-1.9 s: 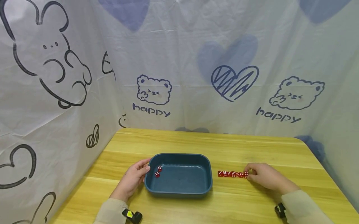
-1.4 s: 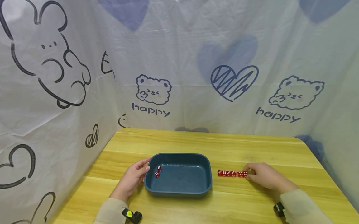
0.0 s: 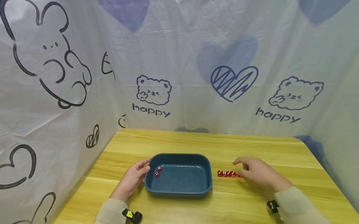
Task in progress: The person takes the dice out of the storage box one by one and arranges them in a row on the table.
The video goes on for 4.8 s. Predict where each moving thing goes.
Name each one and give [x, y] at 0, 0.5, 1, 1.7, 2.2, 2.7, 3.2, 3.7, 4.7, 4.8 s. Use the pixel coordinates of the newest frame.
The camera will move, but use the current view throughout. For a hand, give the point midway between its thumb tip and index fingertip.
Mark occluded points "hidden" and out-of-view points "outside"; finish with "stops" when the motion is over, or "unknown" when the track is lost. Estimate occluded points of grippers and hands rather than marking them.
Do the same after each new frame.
right hand: [229, 164] [219, 162] [209, 160] [199, 158] [192, 158] [183, 157] [178, 156] [169, 155] [161, 164] [161, 165]

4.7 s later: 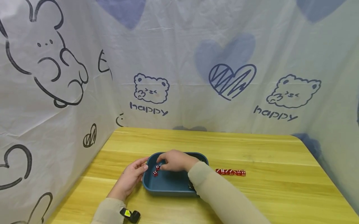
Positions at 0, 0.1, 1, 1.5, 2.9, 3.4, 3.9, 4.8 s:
red die with white pips: [158, 167] [158, 167] [158, 168] [163, 173] [162, 169] [163, 167] [166, 163] [176, 156]
right hand: [159, 163] [159, 163] [159, 168] [162, 171] [161, 168] [162, 165] [165, 161] [174, 154]

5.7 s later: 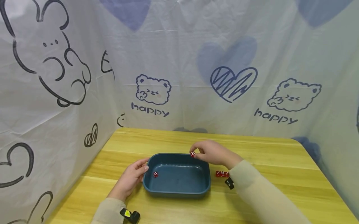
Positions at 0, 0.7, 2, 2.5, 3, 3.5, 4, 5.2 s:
red die with white pips: [192, 154] [208, 158] [241, 169] [248, 172] [249, 175] [248, 175] hidden hidden
right hand: [190, 153] [205, 156] [234, 166] [241, 168] [241, 172] [240, 172] [238, 170] [221, 161]

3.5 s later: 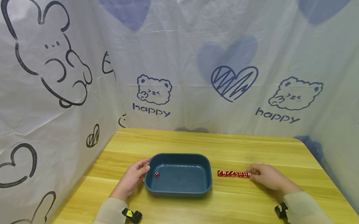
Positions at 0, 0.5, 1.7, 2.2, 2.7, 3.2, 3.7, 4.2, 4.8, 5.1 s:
right hand: [242, 172] [239, 169] [222, 161] [213, 158] [205, 157] [193, 156] [182, 156] [173, 158] [164, 163] [163, 166]

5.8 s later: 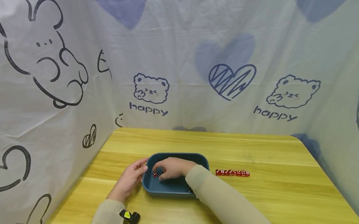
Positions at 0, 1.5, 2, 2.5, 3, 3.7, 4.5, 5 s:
red die with white pips: [155, 174] [159, 176] [161, 169] [163, 163] [174, 155] [197, 150] [226, 156] [242, 164]
right hand: [156, 173] [159, 174] [160, 168] [162, 161] [172, 154] [193, 150] [222, 155] [237, 160]

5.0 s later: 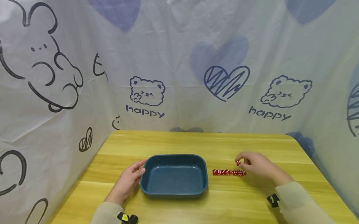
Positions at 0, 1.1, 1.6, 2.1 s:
red die with white pips: [238, 163] [247, 172] stops
left hand: [147, 161] [147, 161] [147, 161] [145, 152]
right hand: [233, 160] [242, 169] [239, 166] [250, 148]

